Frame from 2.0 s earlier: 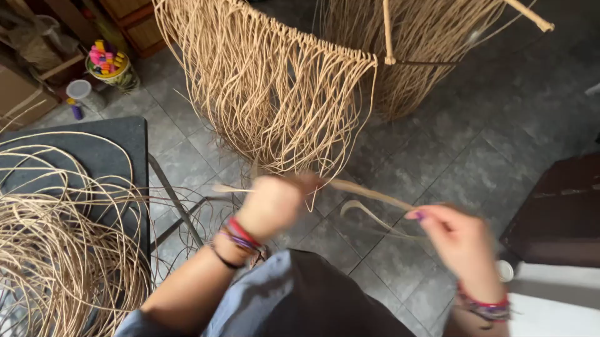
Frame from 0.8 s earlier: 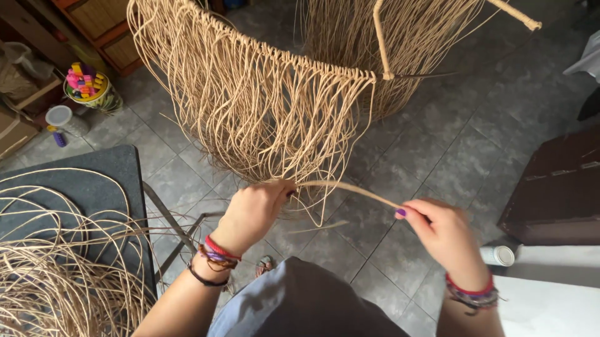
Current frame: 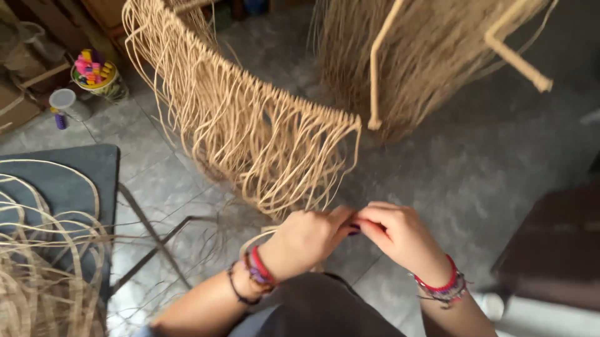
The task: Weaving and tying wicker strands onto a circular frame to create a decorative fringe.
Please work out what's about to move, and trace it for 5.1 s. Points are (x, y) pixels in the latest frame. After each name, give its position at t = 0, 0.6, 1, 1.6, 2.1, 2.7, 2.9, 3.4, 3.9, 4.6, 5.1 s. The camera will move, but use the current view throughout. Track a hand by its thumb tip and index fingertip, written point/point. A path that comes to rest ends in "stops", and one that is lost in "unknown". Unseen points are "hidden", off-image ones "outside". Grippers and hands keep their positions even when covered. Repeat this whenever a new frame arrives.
thin tan wicker strand: (354, 223) (371, 201) (385, 193) (325, 94) (363, 134) (386, 154) (387, 148) (368, 143) (359, 149) (346, 142) (345, 146)
left hand: (348, 230)/(340, 223) (342, 202)/(343, 202) (366, 216)/(361, 182) (367, 169)/(375, 143) (369, 152)/(361, 151) (388, 133)/(388, 136) (374, 127)/(373, 116) (361, 160)/(347, 158) (350, 131)/(358, 120) (208, 152)/(219, 144) (343, 130)/(347, 120)
right hand: (359, 220)/(355, 227) (397, 204)/(402, 208) (414, 186)/(401, 184) (363, 99)/(352, 99) (366, 123)/(355, 102) (383, 161)/(387, 166) (392, 158)/(388, 144) (371, 161)/(364, 166) (353, 166)/(349, 163) (348, 161)/(341, 157) (345, 160)/(334, 160)

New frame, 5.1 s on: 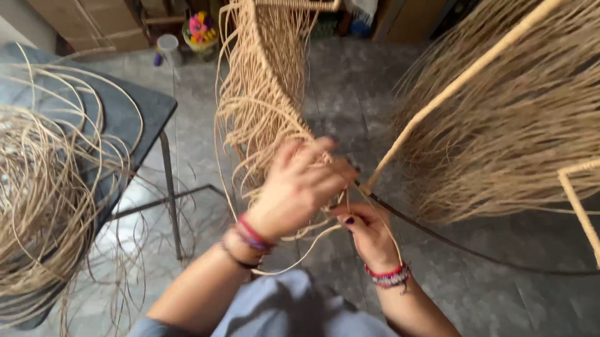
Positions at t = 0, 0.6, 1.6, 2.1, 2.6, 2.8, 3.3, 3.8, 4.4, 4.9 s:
thin tan wicker strand: (345, 201) (350, 204) (332, 162) (310, 159) (302, 166) (296, 163) (307, 173) (330, 192) hidden hidden
left hand: (343, 188)/(351, 180) (331, 213)/(354, 188) (338, 87)/(323, 121) (292, 52)/(288, 91) (274, 184)/(286, 211) (256, 165)/(257, 201) (304, 206)/(306, 212) (313, 218)/(333, 197) (94, 248)/(101, 231) outside
right hand: (343, 214)/(334, 208) (351, 215)/(333, 210) (339, 196)/(326, 195) (314, 186)/(314, 213) (304, 212)/(299, 206) (301, 211)/(306, 212) (340, 185)/(331, 162) (344, 208)/(342, 193) (125, 262)/(111, 255) outside

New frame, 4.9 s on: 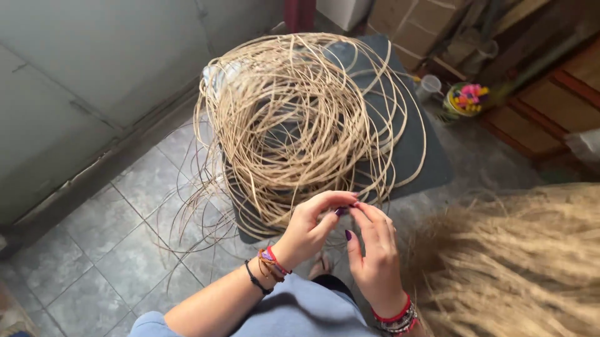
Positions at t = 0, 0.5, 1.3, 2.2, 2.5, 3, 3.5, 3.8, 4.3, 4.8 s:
thin tan wicker strand: hidden (327, 93) (393, 128) (392, 228) (423, 286) outside outside outside outside outside
left hand: (336, 215)/(353, 199) (340, 152)/(350, 149) (393, 159)/(392, 175) (370, 133)/(371, 141) (441, 219)/(437, 218) (503, 333)/outside outside outside outside outside
right hand: (354, 233)/(352, 208) (340, 115)/(339, 105) (403, 156)/(393, 142) (404, 287)/(402, 297) (426, 327)/(415, 329) outside outside outside outside outside

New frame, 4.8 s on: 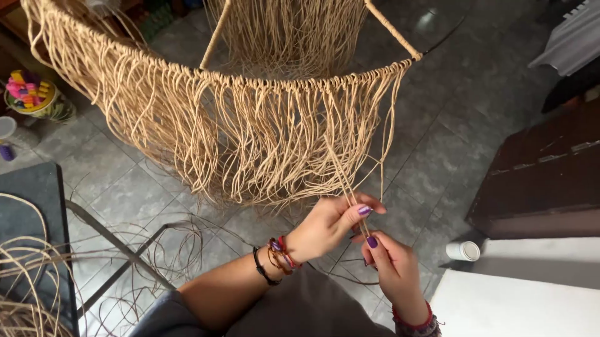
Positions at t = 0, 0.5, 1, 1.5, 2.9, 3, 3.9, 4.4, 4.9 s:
thin tan wicker strand: (362, 223) (365, 199) (356, 187) (356, 206) (358, 224) (361, 230) (342, 203) (347, 181) (375, 157)
left hand: (366, 208)/(381, 213) (339, 157)/(326, 140) (313, 117)/(305, 83) (329, 200)/(335, 199) (346, 250)/(329, 197) (368, 243)/(360, 219) (286, 192)/(293, 191) (289, 171)/(295, 167) (342, 213)/(331, 188)
right hand: (373, 238)/(357, 248) (376, 221)/(368, 235) (368, 209)/(359, 224) (378, 224)/(369, 216) (375, 230)/(372, 228) (364, 231)/(367, 234) (392, 215)/(380, 216) (394, 194)/(401, 201) (409, 137)/(397, 141)

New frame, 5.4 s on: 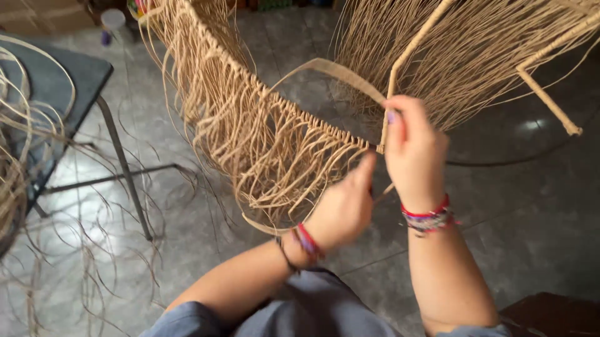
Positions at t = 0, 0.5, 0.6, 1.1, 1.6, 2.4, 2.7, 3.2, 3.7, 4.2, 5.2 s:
thin tan wicker strand: (370, 92) (358, 152) (363, 143) (349, 157) (344, 171) (318, 156) (312, 153) (309, 151) (307, 147) (306, 143) (293, 135)
left hand: (369, 195)/(373, 155) (363, 168)/(352, 166) (352, 169)/(350, 179) (344, 157)/(341, 161) (293, 155)/(315, 127) (275, 145)/(287, 139) (167, 125)/(185, 128) (205, 134)/(202, 128) (280, 144)/(278, 134) (273, 157)/(274, 149) (283, 104)/(293, 107)
right hand: (396, 113)/(388, 103) (357, 136)/(351, 135) (358, 161)/(367, 123) (346, 179)/(356, 186) (341, 173)/(334, 171) (318, 180)/(313, 175) (316, 177)/(313, 168) (312, 175)/(309, 169) (308, 175)/(305, 171) (309, 172)/(302, 170) (298, 159)/(297, 152)

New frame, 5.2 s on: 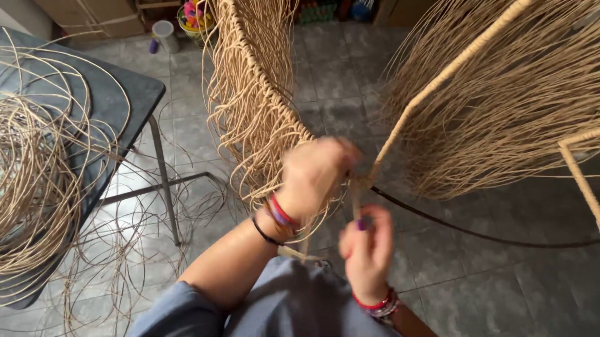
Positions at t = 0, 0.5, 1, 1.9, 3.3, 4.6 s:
thin tan wicker strand: (356, 195) (343, 183) (342, 180) (295, 195) hidden hidden
left hand: (348, 161)/(357, 164) (342, 122)/(344, 124) (345, 115)/(344, 118) (260, 209)/(256, 234) (145, 237)/(157, 220) (53, 170)/(62, 159)
right hand: (361, 224)/(359, 214) (347, 223)/(334, 223) (346, 231)/(333, 228) (348, 193)/(358, 181) (181, 237)/(181, 230) (113, 165)/(103, 166)

